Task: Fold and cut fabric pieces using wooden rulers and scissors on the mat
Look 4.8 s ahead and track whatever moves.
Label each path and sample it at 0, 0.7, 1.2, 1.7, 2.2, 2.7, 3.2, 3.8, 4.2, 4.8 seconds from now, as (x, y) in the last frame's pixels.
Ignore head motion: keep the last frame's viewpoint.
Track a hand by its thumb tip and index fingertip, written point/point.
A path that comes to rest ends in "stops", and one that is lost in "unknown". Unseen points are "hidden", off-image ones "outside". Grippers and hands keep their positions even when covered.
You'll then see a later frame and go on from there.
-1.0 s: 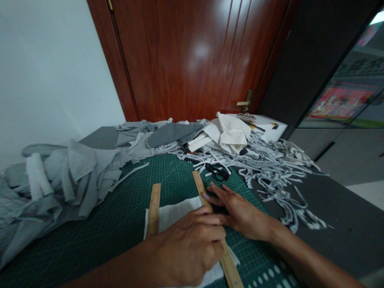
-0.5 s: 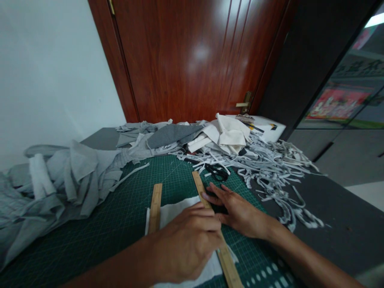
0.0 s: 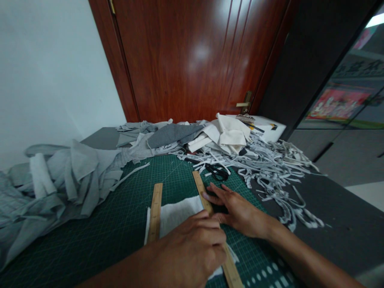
wooden ruler: (154, 232) (154, 232) (154, 232) (154, 232) (154, 232) (154, 232) (145, 240) (142, 229) (146, 223) (144, 221)
small blue tailor's chalk: hidden hidden hidden hidden (111, 229) (108, 237) stops
left hand: (222, 263)/(217, 265) outside unknown
right hand: (211, 220)/(203, 187) (208, 224)/(203, 184) (209, 225)/(202, 191) (208, 230)/(201, 193) (208, 230)/(199, 193) (208, 231)/(200, 194) (207, 231)/(199, 197) (206, 231)/(201, 195) (206, 230)/(200, 196) (194, 224)/(179, 206)

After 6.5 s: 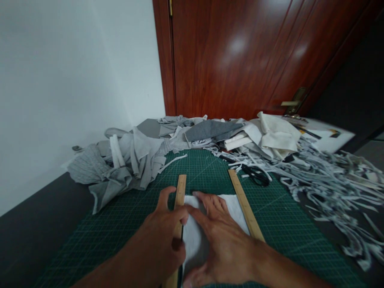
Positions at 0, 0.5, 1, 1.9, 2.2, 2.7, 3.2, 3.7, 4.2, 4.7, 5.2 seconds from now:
wooden ruler: (178, 226) (172, 223) (195, 225) (191, 227) (189, 228) (185, 227) (186, 227) (197, 228) (191, 230) (183, 236) (179, 232)
light gray fabric square: (196, 238) (196, 238) (196, 238) (196, 238) (196, 238) (196, 238) (204, 237) (218, 238) (212, 239) (208, 233) (201, 233)
left hand: (170, 245)/(184, 231) (173, 232)/(182, 214) (193, 236)/(197, 226) (188, 245)/(198, 231) (181, 250)/(196, 227) (183, 262)/(195, 256) (180, 245)/(194, 265) (202, 272)/(205, 266) (200, 287)/(207, 274) (183, 244)/(191, 249) (179, 243)/(185, 246)
right hand: outside/(183, 208) outside/(181, 206) (189, 286)/(193, 188) (203, 256)/(192, 200) (200, 276)/(192, 199) (197, 283)/(188, 199) (198, 284)/(184, 204) (221, 274)/(189, 199) outside/(186, 203) (196, 265)/(192, 216) (189, 252)/(181, 207)

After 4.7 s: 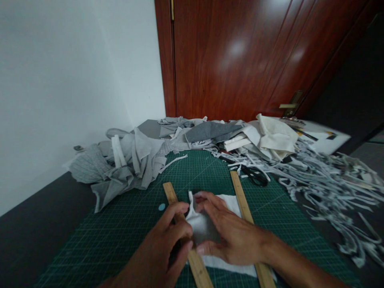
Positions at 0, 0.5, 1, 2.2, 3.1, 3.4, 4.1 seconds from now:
wooden ruler: (184, 234) (180, 230) (205, 222) (189, 234) (202, 230) (204, 228) (202, 226)
light gray fabric square: (208, 231) (201, 231) (232, 209) (205, 239) (212, 236) (212, 232) (211, 231)
left hand: (184, 241)/(192, 246) (180, 241)/(186, 243) (204, 228)/(210, 235) (181, 245)/(208, 217) (185, 242)/(200, 237) (177, 245)/(195, 235) (176, 251)/(187, 226)
right hand: (197, 261)/(193, 214) (190, 249)/(182, 206) (188, 269)/(179, 222) outside/(179, 222) (190, 284)/(192, 218) (189, 281)/(197, 218) (190, 277)/(195, 217)

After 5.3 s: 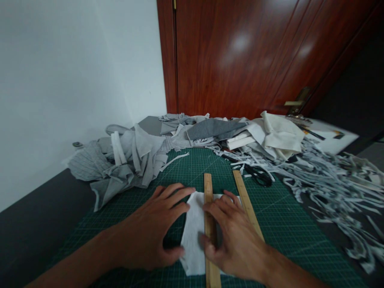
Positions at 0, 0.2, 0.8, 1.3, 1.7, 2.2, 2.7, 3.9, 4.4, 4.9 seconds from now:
wooden ruler: (210, 225) (208, 225) (192, 226) (192, 227) (190, 226) (183, 227) (183, 226) (184, 227) (184, 229) (186, 231)
light gray fabric square: (200, 234) (200, 234) (207, 240) stops
left hand: (175, 249)/(191, 216) (176, 250)/(193, 214) (174, 249)/(199, 205) (191, 267)/(199, 211) (185, 258)/(200, 216) (178, 258)/(194, 210) (179, 258)/(192, 199) (183, 282)/(192, 211) (188, 285)/(192, 214) (198, 283)/(186, 233)
right hand: (207, 239)/(200, 214) (205, 240)/(198, 214) (204, 266)/(189, 222) (196, 267)/(192, 212) (195, 270)/(194, 203) (194, 277)/(194, 204) (193, 279)/(190, 211) (192, 281)/(189, 212) (195, 280)/(188, 211) (196, 224)/(187, 219)

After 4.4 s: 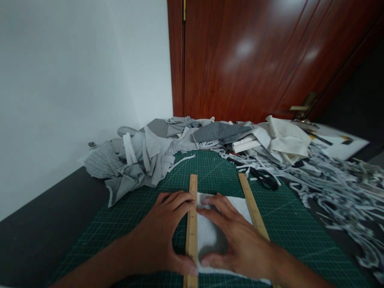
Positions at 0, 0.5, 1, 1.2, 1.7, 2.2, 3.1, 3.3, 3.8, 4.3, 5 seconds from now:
small blue tailor's chalk: hidden hidden (168, 206) (170, 203) (202, 258) (199, 272) (197, 218) (198, 199) (198, 209) (197, 196) hidden
left hand: (196, 279)/(199, 212) (206, 279)/(194, 231) (201, 270)/(186, 246) (200, 282)/(188, 248) outside/(195, 241) outside/(193, 240) outside/(195, 236) outside/(194, 235) outside/(196, 233) (195, 282)/(199, 225) (197, 283)/(199, 222)
right hand: (203, 275)/(195, 210) (204, 221)/(195, 217) (171, 211)/(170, 208) (172, 207)/(171, 203) (204, 248)/(204, 273) (197, 270)/outside (198, 214)/(197, 222) (202, 196)/(202, 209) (204, 202)/(199, 216) (202, 192)/(198, 201) (202, 190)/(201, 198)

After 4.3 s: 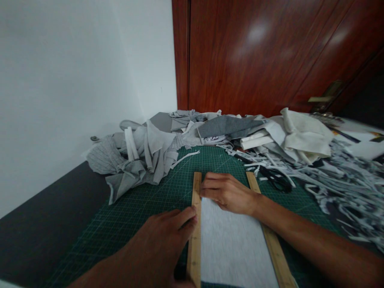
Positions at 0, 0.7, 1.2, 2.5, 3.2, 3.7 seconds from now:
wooden ruler: (196, 228) (196, 228) (196, 228) (196, 228) (195, 224) (192, 215)
small blue tailor's chalk: (201, 196) hidden hidden (223, 187) (217, 186) (217, 186)
left hand: outside/(203, 229) outside/(203, 225) outside/(202, 230) outside/(200, 233) (193, 258)/(203, 231) (187, 237)/(198, 214)
right hand: (207, 192)/(202, 201) (207, 189)/(206, 197) (201, 198)/(206, 201) (228, 185)/(226, 190) (218, 238)/(211, 234) (209, 254)/(195, 218)

